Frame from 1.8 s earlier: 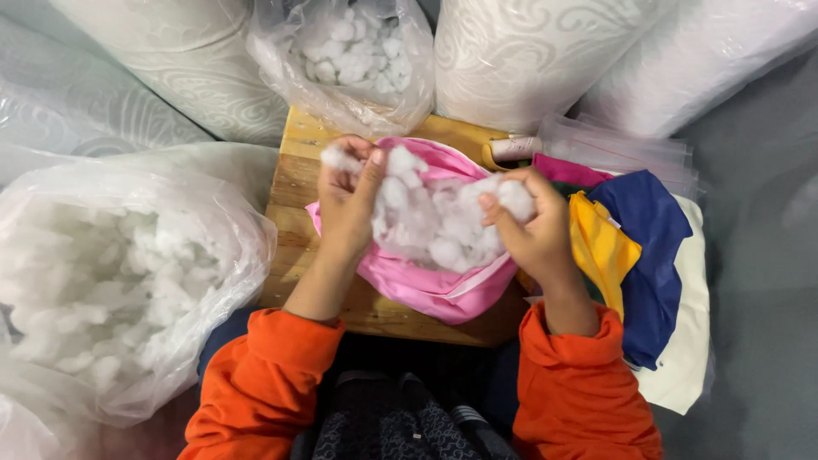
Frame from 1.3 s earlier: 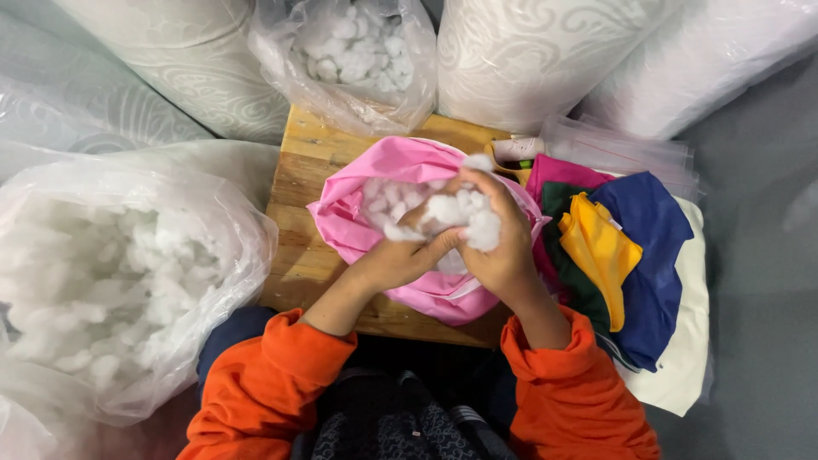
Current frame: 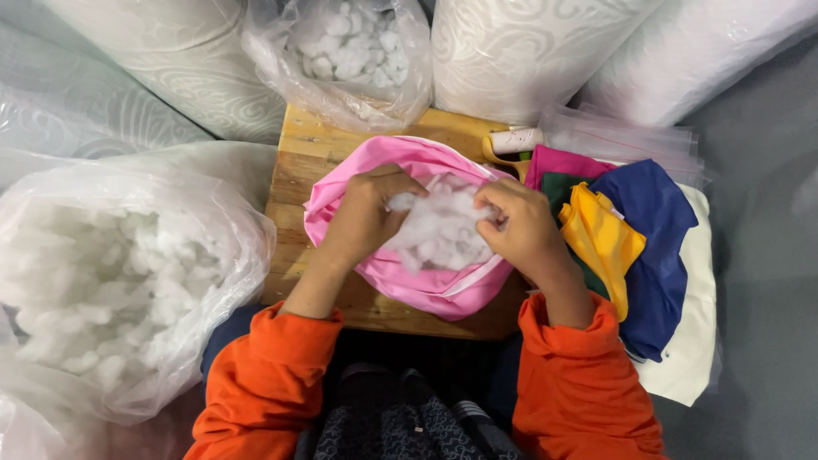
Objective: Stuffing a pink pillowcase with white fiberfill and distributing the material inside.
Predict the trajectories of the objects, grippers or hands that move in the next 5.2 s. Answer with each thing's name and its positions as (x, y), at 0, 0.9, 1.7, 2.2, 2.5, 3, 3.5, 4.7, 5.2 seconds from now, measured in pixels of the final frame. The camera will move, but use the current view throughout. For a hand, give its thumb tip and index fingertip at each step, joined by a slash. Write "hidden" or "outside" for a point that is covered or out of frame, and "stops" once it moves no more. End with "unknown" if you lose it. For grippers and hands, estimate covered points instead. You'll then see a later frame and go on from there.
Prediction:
pink pillowcase: (419, 227) (418, 231) (433, 208) (429, 204) (429, 189) (451, 190) (433, 203) (413, 205) (417, 203)
left hand: (412, 204)/(425, 198) (400, 236)/(393, 207) (348, 182)/(353, 130) (344, 161)/(337, 133) (309, 150)/(320, 154) (304, 140)/(299, 119) (326, 139)/(317, 128) (389, 205)/(378, 148) (121, 259)/(78, 248)
right hand: (482, 216)/(475, 206) (464, 222)/(462, 203) (388, 241)/(379, 235) (511, 225)/(518, 191) (544, 174)/(539, 158) (591, 143)/(553, 153) (544, 166)/(549, 168) (455, 209)/(472, 169) (155, 316)/(140, 299)

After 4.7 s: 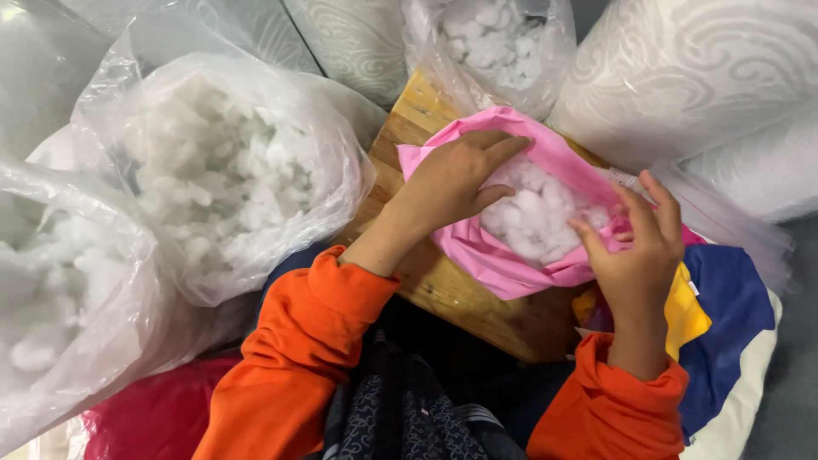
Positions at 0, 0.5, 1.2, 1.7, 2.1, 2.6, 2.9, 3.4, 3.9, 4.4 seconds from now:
clump of white fiberfill: hidden hidden (182, 156) (231, 181) (215, 171) (490, 161) (494, 140) (503, 168) (500, 159) (510, 158)
left hand: (511, 195)/(526, 138) (263, 155)/(232, 132) (197, 172)/(134, 148) (202, 150)/(192, 144) (208, 151)/(183, 139) (484, 157)/(468, 113) (502, 155)/(479, 130) (504, 142)/(521, 146) (492, 133)/(513, 133) (506, 154)/(523, 139)
right hand: (572, 221)/(611, 189) (293, 214)/(289, 194) (208, 173)/(185, 147) (258, 223)/(244, 213) (227, 194)/(204, 117) (499, 195)/(510, 151) (572, 232)/(594, 175) (563, 208)/(578, 201) (554, 185)/(562, 166) (576, 193)/(585, 167)

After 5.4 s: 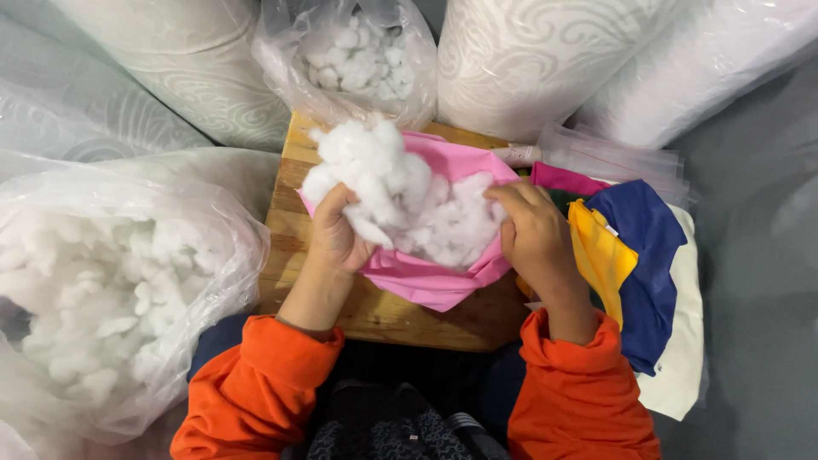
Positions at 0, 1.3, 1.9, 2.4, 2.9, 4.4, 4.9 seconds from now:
clump of white fiberfill: (368, 172) (390, 181) (412, 192) (365, 184) (397, 192) (453, 207) (506, 189)
left hand: (360, 194)/(376, 162) (388, 189)/(371, 163) (416, 199)/(405, 164) (387, 183)/(379, 159) (418, 209)/(408, 156) (449, 219)/(430, 153) (395, 182)/(398, 166)
right hand: (514, 212)/(487, 197) (475, 208)/(466, 191) (459, 225)/(489, 176) (482, 212)/(482, 213) (440, 234)/(425, 214) (460, 205)/(467, 205) (510, 185)/(519, 181)

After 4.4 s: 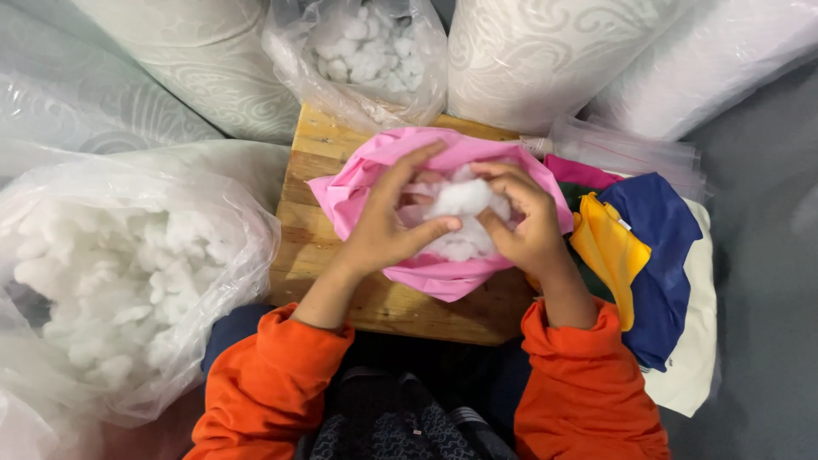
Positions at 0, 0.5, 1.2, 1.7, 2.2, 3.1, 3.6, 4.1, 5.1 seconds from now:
pink pillowcase: (442, 212) (442, 212) (442, 212) (443, 210) (449, 211) (454, 206) (473, 197) (462, 207) (449, 216)
clump of white fiberfill: (465, 202) (519, 184) (446, 189) hidden hidden hidden hidden hidden hidden
left hand: (461, 213)/(442, 147) (407, 176)/(410, 160) (432, 209)/(430, 191) (402, 212)/(398, 179) (431, 193)/(416, 166) (391, 179)/(356, 146) (347, 151)/(335, 108) (352, 159)/(360, 140) (424, 229)/(426, 178)
right hand: (472, 200)/(479, 200) (523, 180)/(532, 175) (454, 216)/(450, 203) (481, 212)/(486, 175) (465, 256)/(461, 206) (553, 181)/(576, 165) (608, 158)/(588, 145) (580, 188)/(583, 175) (472, 239)/(472, 180)

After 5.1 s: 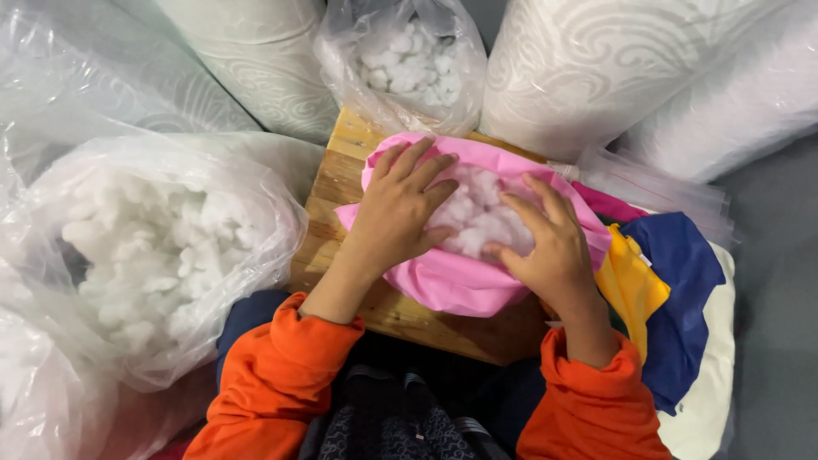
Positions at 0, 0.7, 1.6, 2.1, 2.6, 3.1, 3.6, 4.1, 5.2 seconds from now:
clump of white fiberfill: hidden hidden hidden (160, 190) (135, 201) (59, 223) (450, 187) (365, 176) (438, 206)
left hand: (446, 236)/(454, 187) (434, 236)/(441, 193) (139, 208)/(86, 197) (183, 220)/(106, 199) (196, 227)/(131, 190) (85, 223)/(41, 196) (460, 187)/(429, 150) (406, 176)/(397, 154) (435, 194)/(426, 172)
right hand: (491, 252)/(499, 194) (499, 232)/(501, 217) (361, 266)/(357, 258) (174, 192)/(177, 146) (158, 230)/(133, 168) (122, 211)/(82, 196) (480, 233)/(492, 188) (495, 200)/(498, 191) (479, 229)/(488, 173)

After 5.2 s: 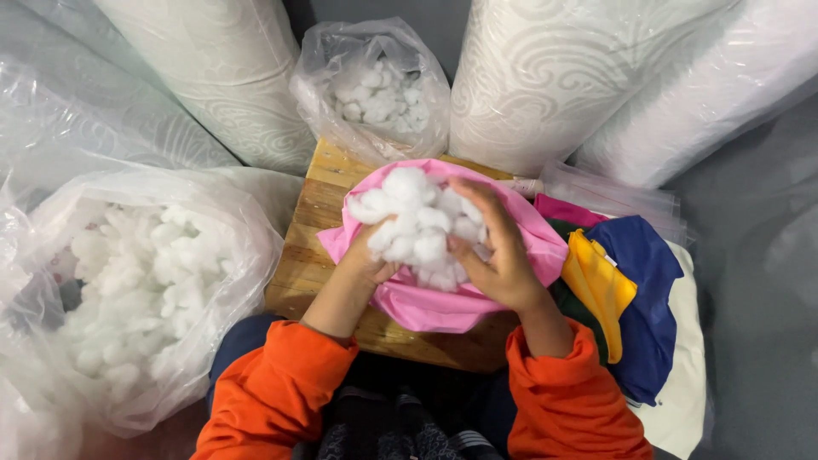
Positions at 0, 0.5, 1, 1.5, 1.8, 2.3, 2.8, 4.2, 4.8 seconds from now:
clump of white fiberfill: (415, 217) (373, 189) (402, 199) (387, 195) (369, 190) (440, 229) (397, 198) (426, 219) hidden
left hand: (412, 208)/(403, 189) (402, 207)/(396, 190) (411, 213)/(406, 194) (393, 213)/(383, 189) (373, 190)/(366, 175) (450, 237)/(448, 211) (401, 179)/(396, 176) (369, 180)/(392, 203) (417, 257)/(421, 231)
right hand: (453, 233)/(457, 183) (453, 229)/(473, 220) (466, 225)/(470, 211) (476, 233)/(472, 225) (439, 245)/(446, 213) (431, 250)/(439, 209) (506, 205)/(517, 211) (479, 231)/(471, 222) (453, 270)/(450, 238)

